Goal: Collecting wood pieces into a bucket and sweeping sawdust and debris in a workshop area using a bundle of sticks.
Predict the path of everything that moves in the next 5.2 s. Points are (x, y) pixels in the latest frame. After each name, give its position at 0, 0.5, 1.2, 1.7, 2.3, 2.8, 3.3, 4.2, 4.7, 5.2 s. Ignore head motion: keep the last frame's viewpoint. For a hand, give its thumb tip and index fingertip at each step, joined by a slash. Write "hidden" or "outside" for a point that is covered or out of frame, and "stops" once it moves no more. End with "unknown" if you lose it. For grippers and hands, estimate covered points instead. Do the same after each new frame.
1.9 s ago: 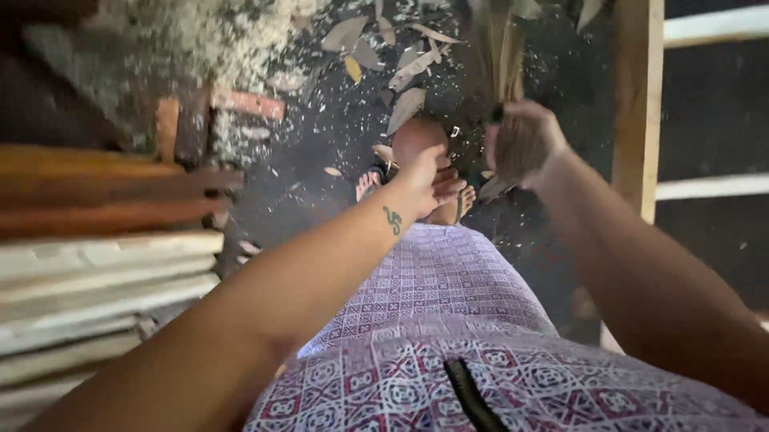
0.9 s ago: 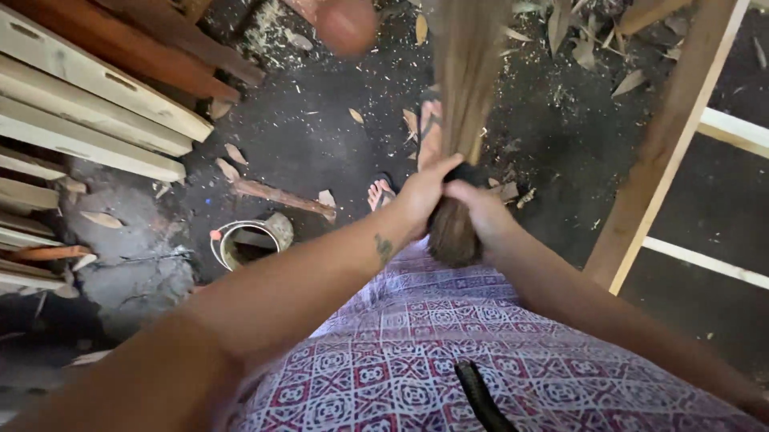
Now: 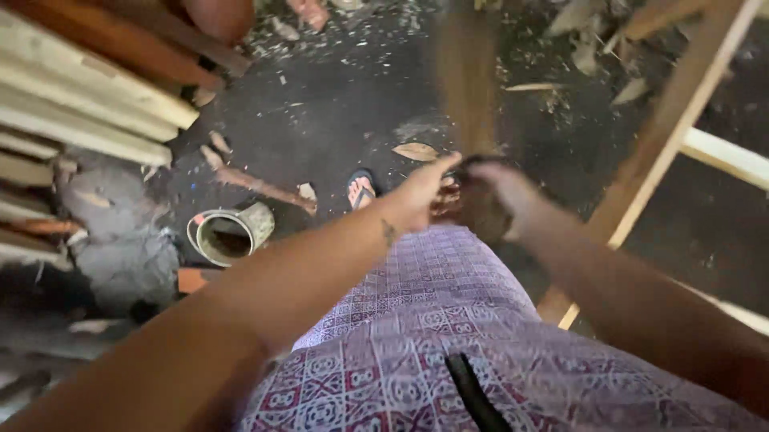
stick broom with black band: (472, 126) (529, 132) (528, 50) outside outside outside outside outside outside outside
reddish-brown ball: (220, 14) (316, 62) (367, 106) hidden hidden hidden hidden hidden hidden hidden
left hand: (457, 156)/(459, 177) (527, 176)/(508, 183) (533, 86)/(513, 116) outside outside outside outside outside outside outside
right hand: (473, 167)/(461, 177) (514, 182)/(500, 182) (505, 104)/(483, 113) outside outside outside outside outside outside outside

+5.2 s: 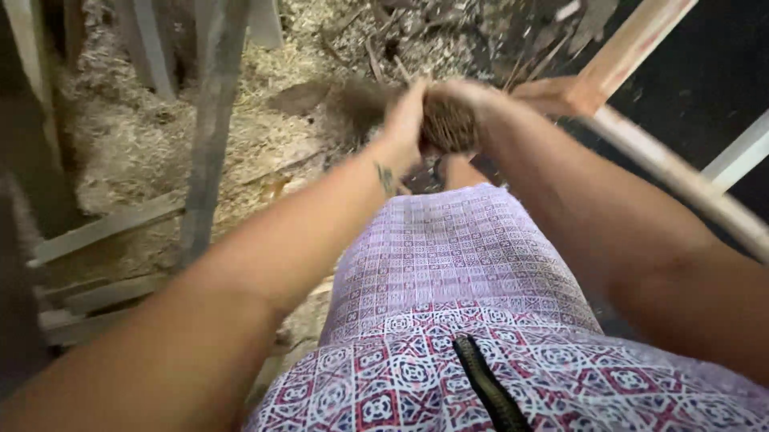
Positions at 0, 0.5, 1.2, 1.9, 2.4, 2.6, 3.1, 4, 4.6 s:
stick broom with black band: (402, 110) (489, 118) outside outside outside outside outside outside outside
left hand: (424, 71)/(441, 87) (521, 66)/(526, 71) outside outside outside outside outside outside outside
right hand: (424, 86)/(410, 106) (520, 86)/(506, 112) outside outside outside outside outside outside outside

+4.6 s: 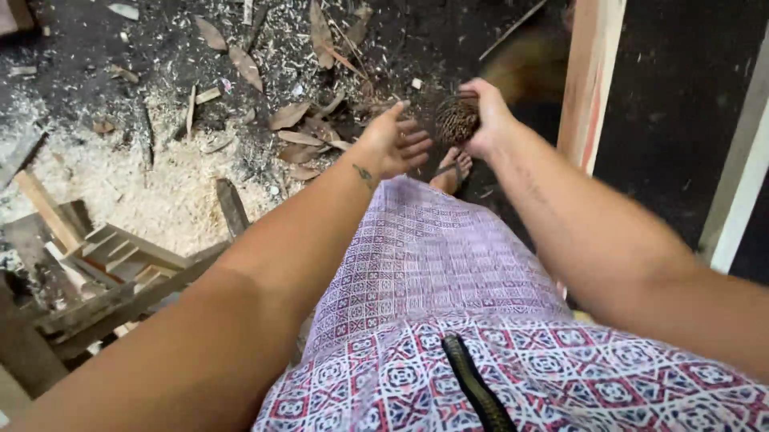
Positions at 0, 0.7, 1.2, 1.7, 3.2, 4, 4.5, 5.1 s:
stick broom with black band: (487, 98) outside outside outside outside outside outside outside
left hand: (398, 104)/(417, 123) outside/(385, 24) outside outside outside outside outside outside
right hand: (457, 85)/(442, 102) outside outside outside outside outside outside outside

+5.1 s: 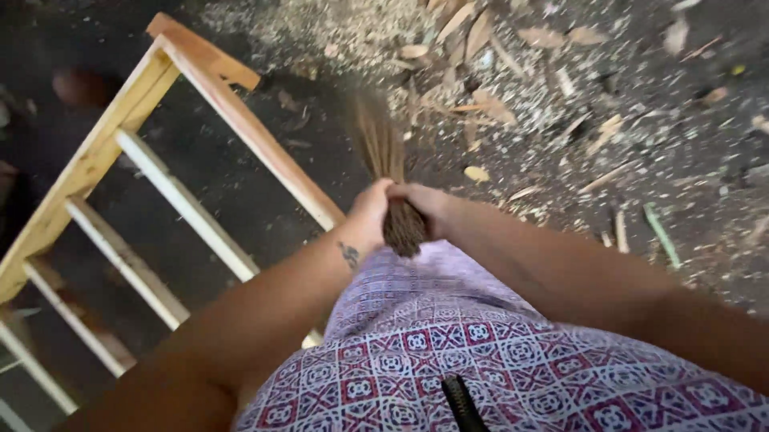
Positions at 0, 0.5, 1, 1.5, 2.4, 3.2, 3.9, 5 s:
stick broom with black band: (389, 174) (556, 131) (365, 84) (431, 46) (335, 92) outside (697, 40) outside
left hand: (389, 178)/(403, 185) (435, 130)/(441, 149) (372, 69)/(378, 96) (419, 51)/(423, 87) (327, 20)/(324, 42) (395, 7)/(396, 27) (554, 12)/(534, 39) outside
right hand: (387, 189)/(377, 209) (559, 141)/(536, 149) (376, 79)/(361, 88) (403, 55)/(392, 62) (327, 67)/(321, 85) (412, 9)/(409, 31) (693, 66)/(672, 65) outside

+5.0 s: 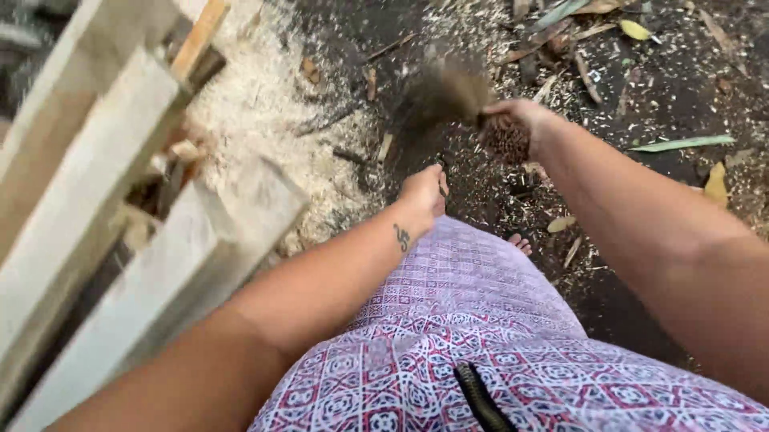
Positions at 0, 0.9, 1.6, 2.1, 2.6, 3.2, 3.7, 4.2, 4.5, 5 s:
stick broom with black band: (469, 110) (568, 254) (579, 338) (569, 324) (570, 337) (556, 289) (625, 234) (649, 122) (724, 224) outside
left hand: (436, 168)/(438, 179) (571, 250)/(575, 292) (578, 326)/(568, 364) (552, 307)/(554, 340) (553, 320)/(533, 345) (570, 276)/(560, 287) (618, 288)/(589, 252) (678, 165)/(634, 160) (738, 233)/(689, 228) outside/(768, 201)
right hand: (475, 123)/(473, 136) (559, 278)/(532, 283) (566, 361)/(535, 355) (547, 351)/(522, 348) (551, 367)/(528, 369) (577, 277)/(546, 262) (599, 281)/(569, 269) (651, 154)/(619, 155) (697, 234)/(671, 216) (768, 196)/(726, 201)

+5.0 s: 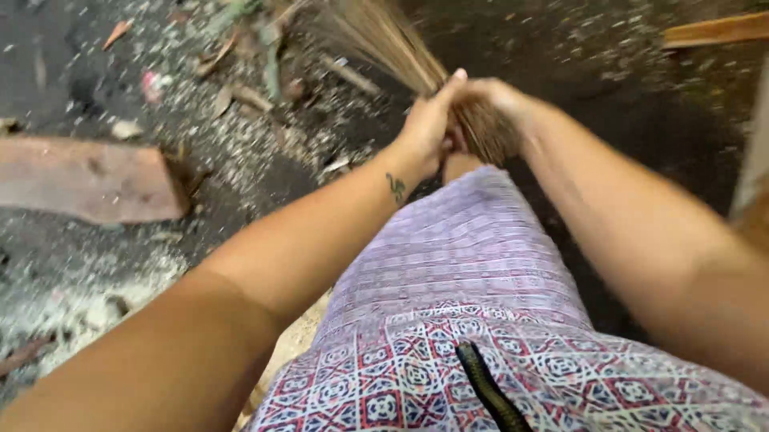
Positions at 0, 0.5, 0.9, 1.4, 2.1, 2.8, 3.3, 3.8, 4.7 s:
stick broom with black band: (421, 74) outside outside outside outside outside outside outside outside
crushed clear plastic bottle: hidden hidden hidden outside outside (260, 53) stops
left hand: (464, 80)/(461, 96) outside outside outside outside outside outside outside outside
right hand: (459, 89)/(448, 123) outside outside outside outside outside outside outside outside

